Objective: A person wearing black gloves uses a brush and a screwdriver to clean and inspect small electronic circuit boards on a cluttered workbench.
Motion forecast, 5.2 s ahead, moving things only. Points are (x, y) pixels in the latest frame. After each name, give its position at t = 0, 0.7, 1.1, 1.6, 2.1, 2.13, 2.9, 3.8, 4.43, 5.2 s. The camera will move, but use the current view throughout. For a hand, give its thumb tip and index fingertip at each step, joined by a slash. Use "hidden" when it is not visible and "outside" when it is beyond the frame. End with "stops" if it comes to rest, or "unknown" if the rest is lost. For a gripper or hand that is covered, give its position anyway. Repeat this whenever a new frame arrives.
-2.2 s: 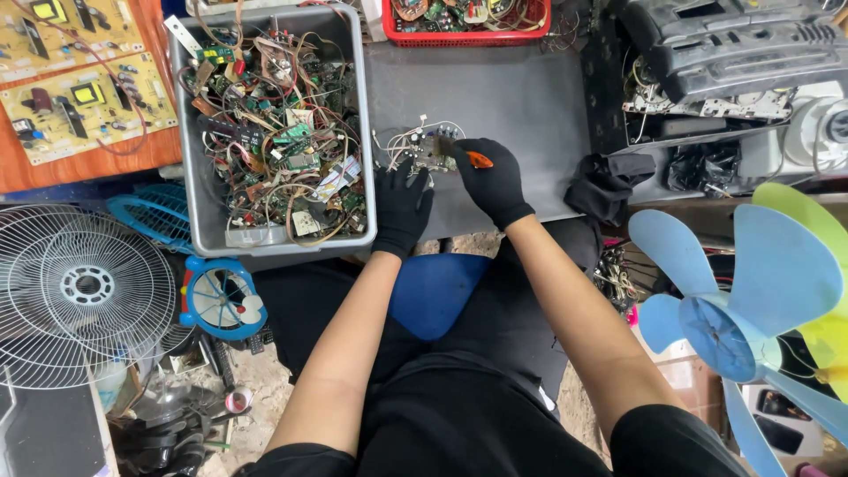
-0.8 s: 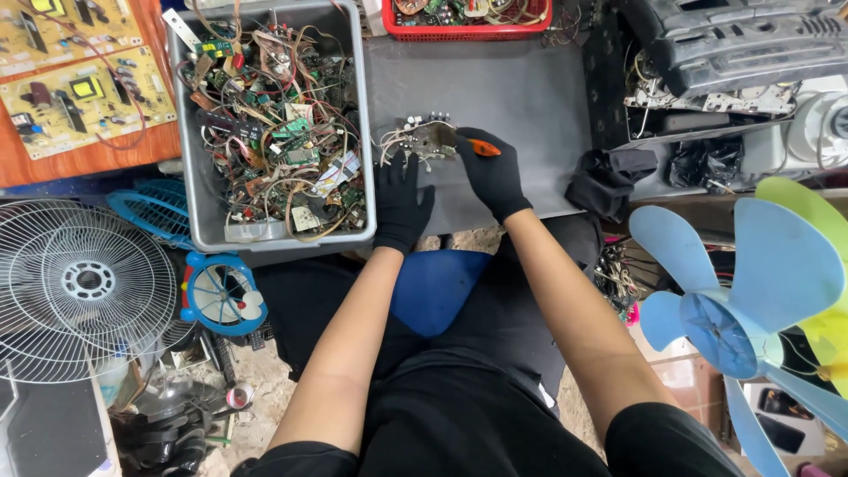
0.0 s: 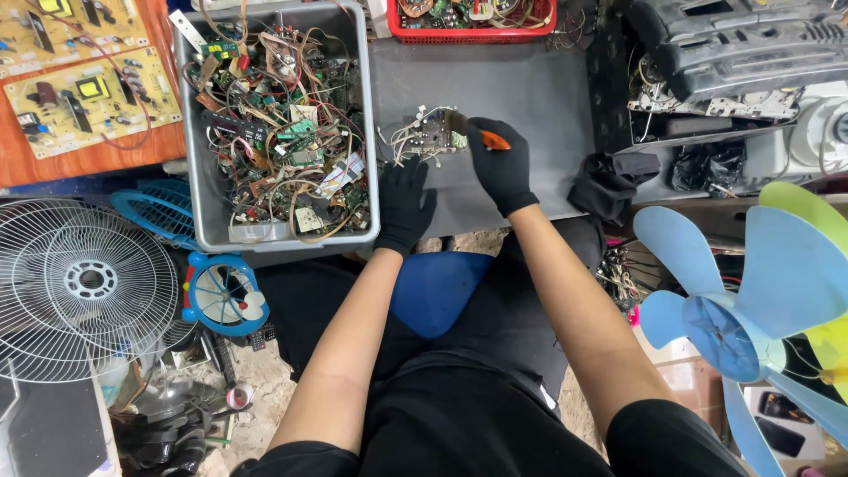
paintbrush with orange-tipped handle: (478, 133) (531, 117) stops
small circuit board with white wires: (436, 134) (435, 134) (442, 121) (457, 137) (462, 131) (462, 130) (478, 123) stops
left hand: (433, 190)/(427, 162) (435, 193)/(436, 179) (438, 194)/(440, 182) (430, 183)/(419, 156) (427, 151)/(426, 141) (426, 152)/(424, 143) (426, 196)/(419, 200) (439, 148)/(433, 146) (430, 151)/(428, 147) (417, 135)/(394, 103)
right hand: (470, 121)/(474, 115) (451, 153)/(452, 137) (448, 161)/(450, 125) (454, 161)/(466, 139) (479, 155)/(475, 132) (478, 154)/(475, 131) (484, 148)/(504, 112) stops

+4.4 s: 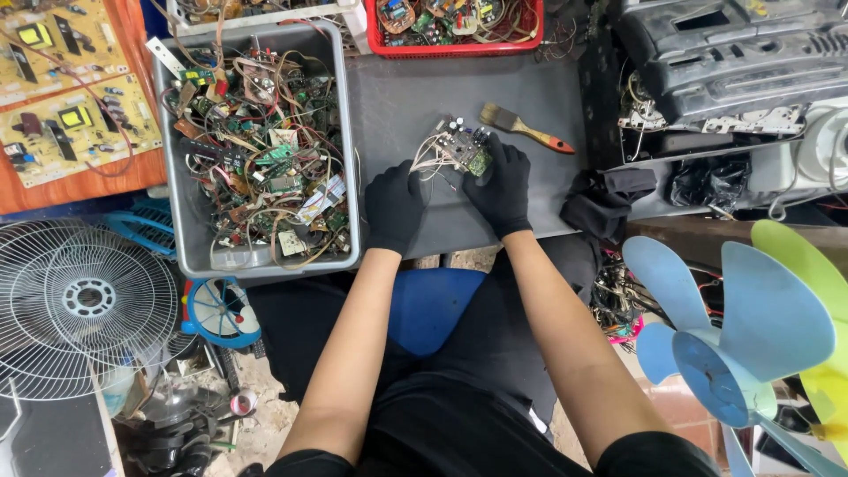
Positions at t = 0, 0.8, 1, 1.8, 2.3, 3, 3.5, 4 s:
left hand: (415, 170)/(413, 166) (398, 158)/(372, 126) (423, 156)/(415, 133) (436, 164)/(428, 171) (425, 153)/(411, 155) (454, 168)/(449, 164) (432, 187)/(419, 191) (420, 201)/(410, 191)

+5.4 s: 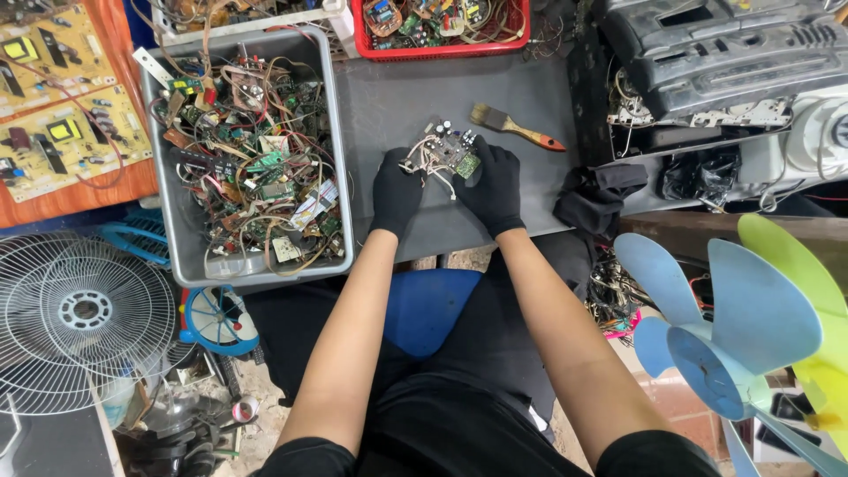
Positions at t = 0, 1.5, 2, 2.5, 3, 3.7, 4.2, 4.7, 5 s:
left hand: (419, 171)/(411, 158) (404, 171)/(397, 168) (397, 183)/(399, 188) (366, 168)/(375, 174) (368, 164)/(377, 169) (411, 156)/(399, 163) (431, 161)/(406, 125) (424, 163)/(410, 172) (412, 163)/(413, 167)

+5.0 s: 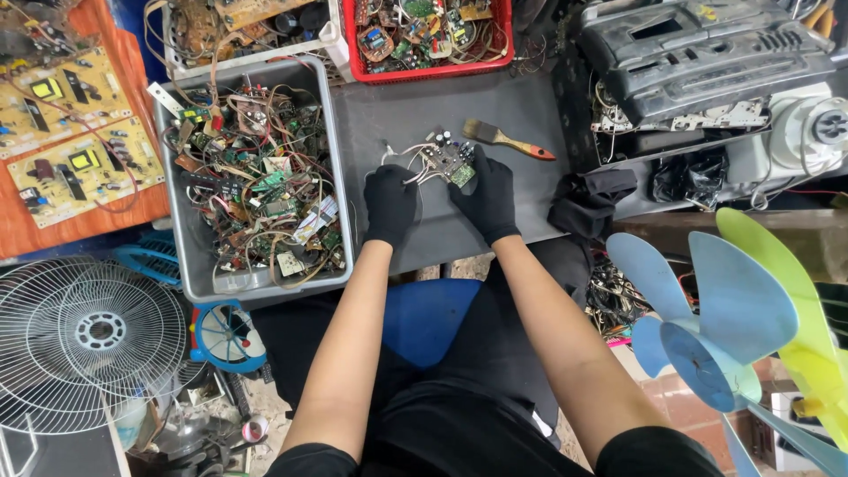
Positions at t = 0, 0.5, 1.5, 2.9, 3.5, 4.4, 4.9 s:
small circuit board with white wires: (449, 159) (447, 158) (419, 157) (367, 199) (377, 205) (358, 188) (382, 193)
left hand: (410, 177)/(410, 181) (396, 195)/(399, 190) (366, 216)/(370, 202) (390, 227)/(381, 189) (384, 231)/(377, 190) (392, 204)/(363, 172) (391, 186)/(389, 172)
right hand: (450, 184)/(475, 146) (451, 183)/(474, 147) (438, 161)/(427, 161) (432, 214)/(432, 216) (428, 206)/(434, 219) (411, 224)/(400, 217) (406, 199)/(398, 185)

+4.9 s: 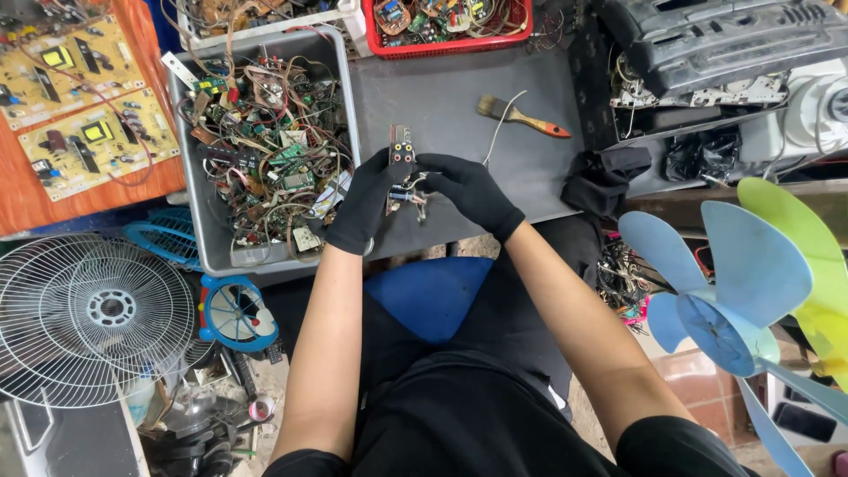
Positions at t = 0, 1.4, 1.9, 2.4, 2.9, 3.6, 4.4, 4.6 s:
left hand: (412, 161)/(408, 148) (392, 160)/(393, 153) (408, 166)/(405, 152) (412, 165)/(402, 152) (418, 166)/(422, 165) (415, 163)/(421, 162) (427, 173)/(414, 154) (418, 170)/(396, 152)
right hand: (427, 174)/(418, 160) (410, 192)/(408, 180) (419, 192)/(415, 189) (440, 179)/(440, 185) (436, 189)/(437, 187) (430, 194)/(440, 179) (445, 188)/(459, 187) (486, 154)/(483, 168)

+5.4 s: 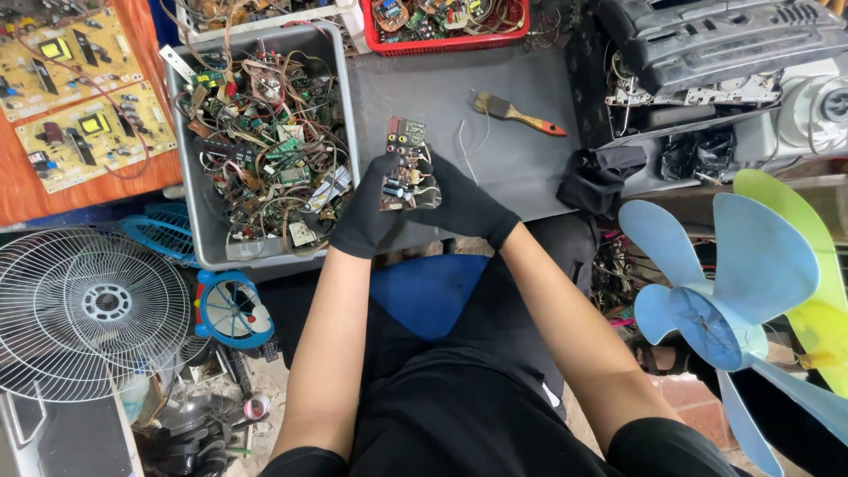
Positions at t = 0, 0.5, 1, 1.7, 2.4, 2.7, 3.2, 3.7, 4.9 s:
paintbrush with orange-tipped handle: (518, 115) (518, 115) (518, 115) (518, 115) (518, 115) (518, 115) (518, 115) (518, 115) (517, 135)
small circuit board with white wires: (405, 164) (398, 161) (425, 167) (458, 139) (423, 130) (427, 115) (429, 121) (426, 140) (426, 137)
left hand: (420, 214)/(395, 149) (397, 172)/(410, 144) (405, 131)/(448, 152) (433, 155)/(454, 179) (425, 162)/(424, 161) (431, 145)/(436, 152) (432, 145)/(434, 149) (435, 177)/(431, 173) (420, 159)/(405, 174)
right hand: (387, 220)/(400, 144) (434, 232)/(441, 230) (459, 156)/(470, 188) (422, 168)/(429, 193) (451, 176)/(450, 164) (461, 159)/(453, 146) (471, 167)/(462, 154) (466, 167)/(457, 161) (519, 149)/(528, 134)

